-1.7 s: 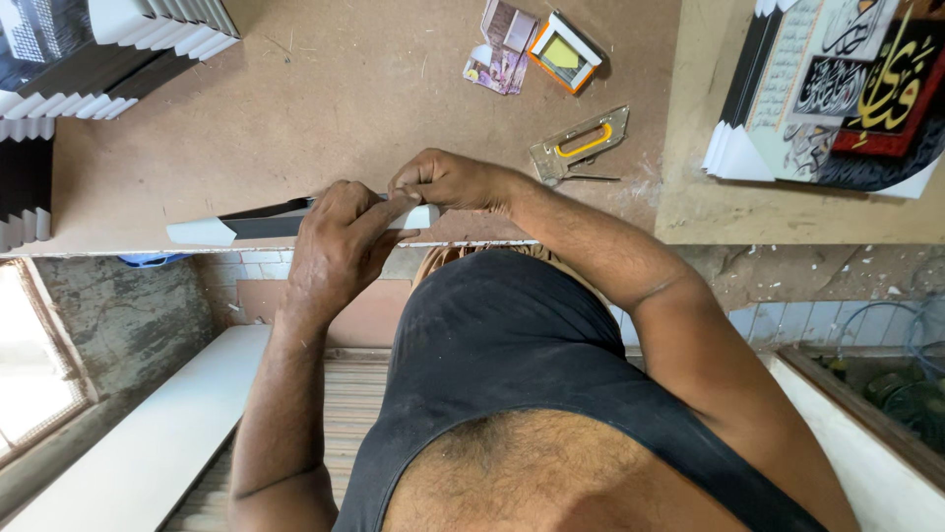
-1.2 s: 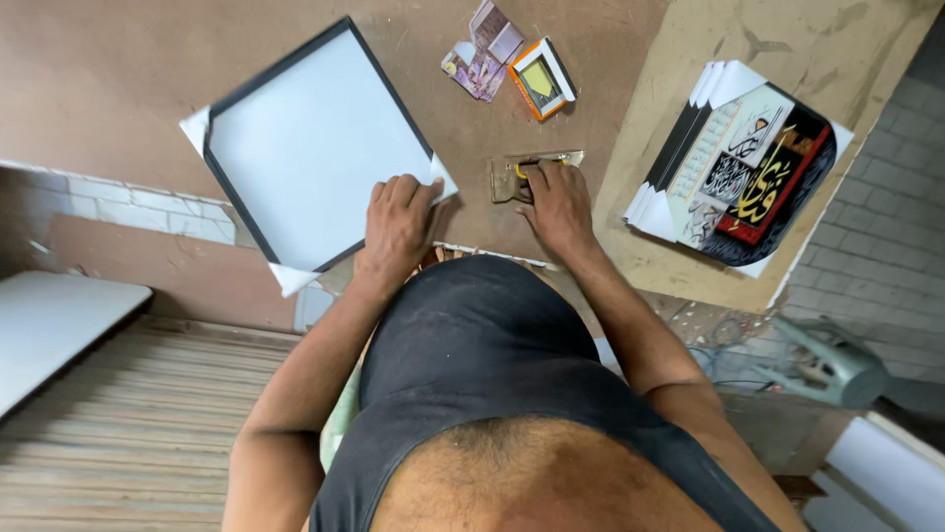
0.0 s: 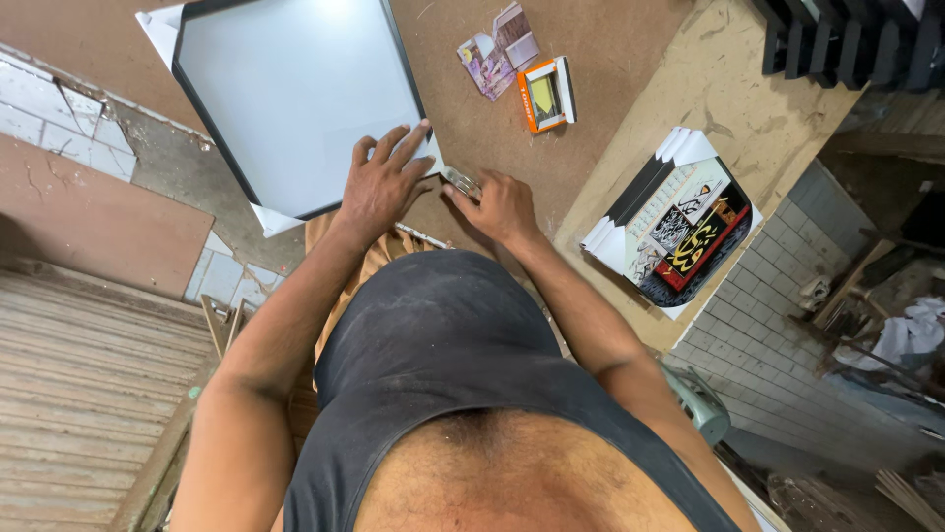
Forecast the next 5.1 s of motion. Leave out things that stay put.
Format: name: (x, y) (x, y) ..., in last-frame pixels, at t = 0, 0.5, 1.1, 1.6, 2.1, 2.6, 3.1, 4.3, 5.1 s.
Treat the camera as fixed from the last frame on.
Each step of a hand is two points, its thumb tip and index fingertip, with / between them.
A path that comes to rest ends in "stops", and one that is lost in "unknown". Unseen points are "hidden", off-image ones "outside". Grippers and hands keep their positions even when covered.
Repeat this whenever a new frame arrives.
framed boat and sea picture: (295, 96) (417, 106) (337, 135) (353, 154) (374, 131) (385, 137) (394, 142) (389, 79) (273, 80)
metal staple gun with yellow trim: (464, 185) (584, 196) (584, 196) (584, 196) (584, 196) (584, 196) (584, 196) (584, 196) (477, 196)
white paper corner protector: (431, 155) (422, 149) (308, 114) (149, 67) (168, 61) (185, 73) (195, 79) hidden (238, 199)
white paper corner protector: (496, 52) (496, 52) (496, 52) (533, 66) (587, 59) (477, 150) (468, 140) (333, 71) (412, 150)
left hand: (425, 188)/(423, 159) (357, 211)/(321, 178) (297, 141)/(279, 105) (315, 156)/(320, 134) (413, 146)/(427, 91) (463, 178)/(460, 82) (458, 176)/(456, 148) (356, 152)/(356, 123) (411, 175)/(405, 162)
right hand: (448, 187)/(469, 181) (489, 171)/(521, 135) (414, 186)/(428, 160) (499, 98)/(518, 90) (626, 106)/(622, 98) (509, 181)/(535, 158) (505, 191)/(530, 177) (475, 123)/(498, 121) (477, 215)/(489, 194)

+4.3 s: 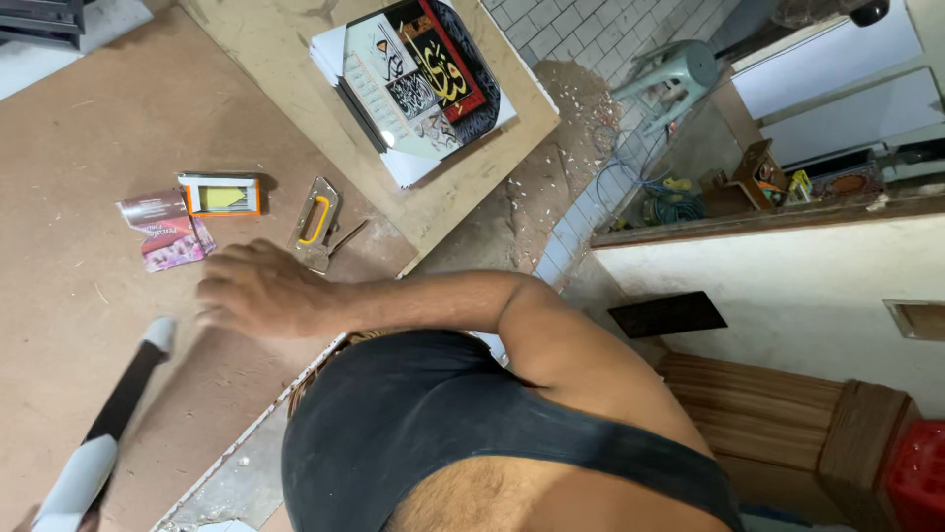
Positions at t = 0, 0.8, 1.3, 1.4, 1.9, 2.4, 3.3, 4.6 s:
framed boat and sea picture: (106, 429) outside outside outside (87, 531) outside outside outside
metal staple gun with yellow trim: (317, 223) (311, 315) (296, 342) (290, 353) (291, 353) (313, 312) (323, 233) (323, 233)
white paper corner protector: (81, 476) (218, 384) (235, 390) (235, 389) (234, 392) (227, 435) (43, 508) hidden
left hand: (170, 473)/(137, 472) (266, 370)/(249, 373) (283, 371)/(264, 374) (284, 370)/(266, 370) (291, 371)/(272, 373) (263, 479)/(255, 476) outside outside
right hand: (206, 328)/(216, 300) (332, 317)/(316, 297) (307, 353)/(323, 319) (300, 364)/(317, 328) (294, 369)/(313, 339) (313, 331)/(310, 292) (160, 322)/(135, 287) outside

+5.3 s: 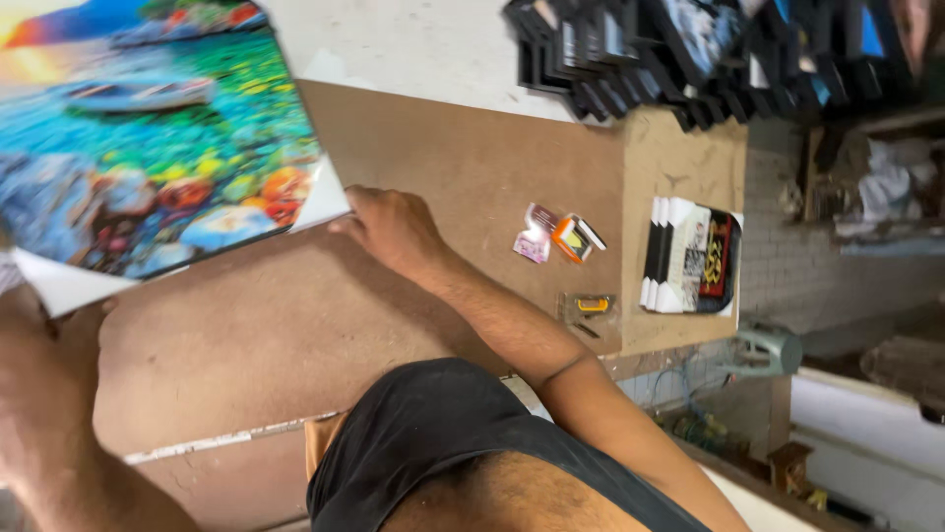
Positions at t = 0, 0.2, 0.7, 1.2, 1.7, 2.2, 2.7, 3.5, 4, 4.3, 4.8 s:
framed boat and sea picture: (155, 133) (220, 89) (220, 89) (220, 89) (220, 89) (220, 89) hidden hidden hidden hidden hidden
framed tree and sky picture: (709, 27) (709, 27) (695, 12) (643, 62) (396, 235) (458, 334) (401, 382) (352, 388) (421, 386) (426, 349) (348, 286)
metal staple gun with yellow trim: (588, 309) (588, 309) (588, 309) (588, 309) (588, 309) (588, 309) (588, 309) (588, 309) (588, 309) (588, 309) (529, 301)
white paper corner protector: (325, 197) (420, 167) (420, 167) (420, 167) (420, 167) (420, 167) hidden hidden hidden hidden hidden
white paper corner protector: (534, 233) (534, 233) (534, 233) (534, 233) (491, 216) (460, 204) (481, 224) (412, 314) (453, 364) (420, 314) (431, 302)
left hand: (106, 311)/(68, 316) (125, 353)/(41, 355) (172, 353)/(89, 341) (377, 308)/(347, 274) (163, 319)/(159, 285) (335, 342)/(335, 320) (395, 317)/(383, 285) (417, 342)/(408, 334) (451, 390)/(448, 350) (427, 341)/(425, 307) (440, 318)/(431, 312)
right hand: (326, 228)/(354, 206) (405, 160)/(421, 123) (686, 28)/(654, 42) (584, 155)/(561, 152) (450, 320)/(456, 291) (454, 225)/(456, 220) (519, 250)/(514, 239) (458, 330)/(467, 308) (446, 337)/(447, 353) (482, 285)/(490, 285) (529, 332)/(538, 305)

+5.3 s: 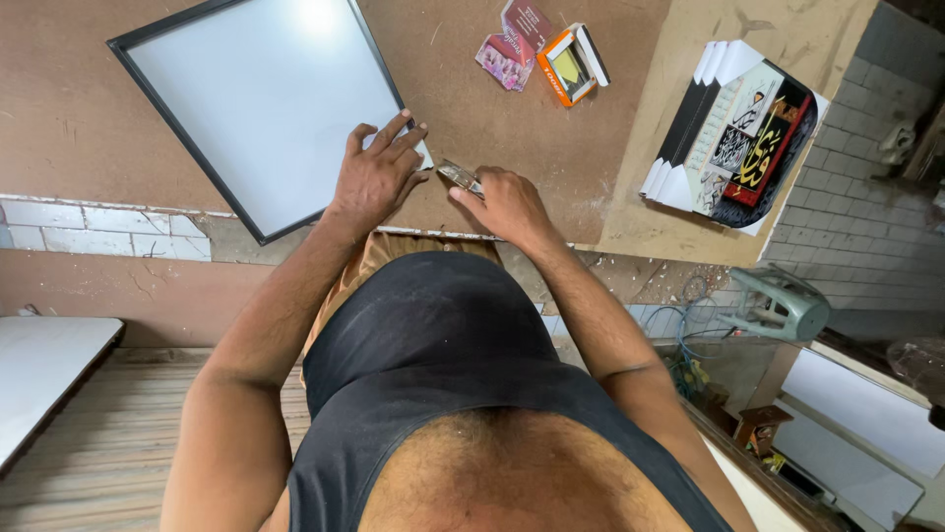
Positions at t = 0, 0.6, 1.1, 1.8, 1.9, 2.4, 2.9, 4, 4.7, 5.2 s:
framed tree and sky picture: (266, 106) (266, 109) (287, 106) (250, 208) (229, 203) (263, 190) (249, 208) (241, 127) (249, 123) (249, 111)
metal staple gun with yellow trim: (461, 179) (443, 175) (498, 195) (498, 195) (498, 195) (498, 195) hidden (489, 191) (435, 181) (469, 175)
white paper corner protector: (422, 155) (419, 152) (427, 161) (434, 206) (427, 209) (437, 202) (446, 196) outside outside outside
white paper corner protector: (514, 44) (514, 44) (529, 48) (522, 10) (492, 46) (329, 170) (318, 193) (392, 166) (402, 161) (398, 160)
left hand: (424, 179)/(414, 163) (422, 180)/(413, 164) (275, 229)/(275, 226) (321, 198)/(291, 137) (325, 190)/(284, 122) (341, 192)/(261, 124) (337, 214)/(292, 194) (400, 190)/(392, 176) (406, 187)/(396, 171) (356, 217)/(331, 192)
right hand: (452, 193)/(480, 190) (430, 188)/(461, 185) (505, 94)/(537, 63) (561, 39)/(564, 34) (546, 90)/(549, 77) (413, 172)/(417, 144) (383, 207)/(387, 156) (493, 224)/(500, 191) (420, 199)/(451, 195) (446, 199)/(481, 178)

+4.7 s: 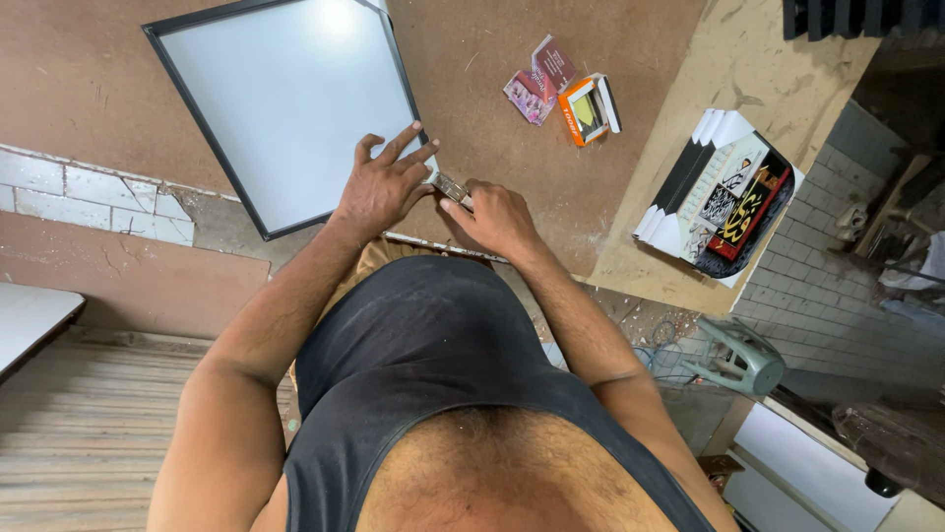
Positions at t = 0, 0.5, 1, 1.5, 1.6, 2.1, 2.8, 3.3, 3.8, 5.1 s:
framed tree and sky picture: (288, 111) (289, 100) (294, 86) (380, 143) (344, 124) (328, 140) (358, 158) (400, 148) (312, 110) (303, 108)
metal staple gun with yellow trim: (453, 189) (486, 188) (522, 189) (522, 189) (522, 189) (522, 189) (522, 189) (522, 189) (509, 199) (536, 201)
white paper corner protector: (372, 6) outside outside hidden hidden hidden hidden hidden (184, 59) (179, 42)
white paper corner protector: (430, 166) (425, 165) (461, 127) (540, 150) (534, 145) hidden hidden hidden (373, 1) outside
white paper corner protector: (539, 80) (539, 80) (548, 47) (600, 22) (586, 26) (405, 140) (464, 171) (482, 152) (455, 177) (437, 176)
left hand: (429, 192)/(420, 175) (376, 215)/(355, 188) (267, 234)/(257, 220) (364, 144)/(348, 98) (386, 126)/(376, 72) (416, 146)/(383, 59) (420, 179)/(399, 162) (418, 163)/(419, 127) (443, 198)/(435, 184) (282, 224)/(281, 222)
right hand: (442, 204)/(470, 204) (468, 207)/(502, 192) (514, 81)/(528, 60) (606, 58)/(609, 53) (608, 82)/(606, 69) (466, 144)/(484, 117) (450, 159)/(452, 135) (493, 128)/(501, 128) (509, 229)/(522, 211) (515, 147)/(540, 142)

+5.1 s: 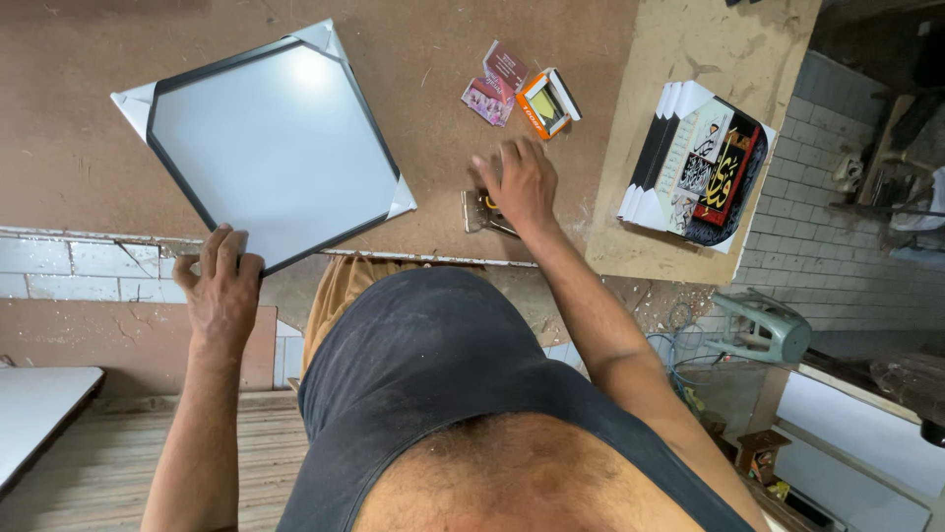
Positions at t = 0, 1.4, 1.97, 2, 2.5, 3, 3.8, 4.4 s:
framed tree and sky picture: (266, 152) (288, 199) (290, 213) (294, 219) (307, 234) (278, 149) (277, 152) (296, 149)
metal staple gun with yellow trim: (487, 211) (487, 211) (487, 211) (487, 211) (487, 211) (456, 206) (433, 206) (504, 205)
white paper corner protector: (136, 106) (100, 226) (100, 232) (105, 236) (146, 229) (242, 271) (266, 266) (261, 262)
white paper corner protector: (317, 37) hidden hidden hidden hidden (131, 98) (146, 122) (167, 108)
white paper corner protector: (402, 199) hidden (469, 214) (472, 216) (372, 94) (311, 19) (327, 30) (338, 38)
white paper corner protector: (495, 83) (398, 163) (385, 188) (386, 196) (399, 235) (405, 181) (413, 187) (417, 195)
left hand: (259, 267)/(257, 264) (384, 209)/(329, 129) (368, 226)/(343, 204) (368, 231)/(343, 210) (394, 261)/(396, 210) (409, 202)/(400, 190) (416, 215)/(403, 201) (349, 244)/(334, 239)
right hand: (476, 162)/(501, 154) (431, 176)/(444, 153) (419, 221)/(429, 165) (417, 233)/(432, 165) (376, 202)/(390, 226) (445, 234)/(462, 204) (427, 218)/(451, 218) (481, 213)/(509, 198)

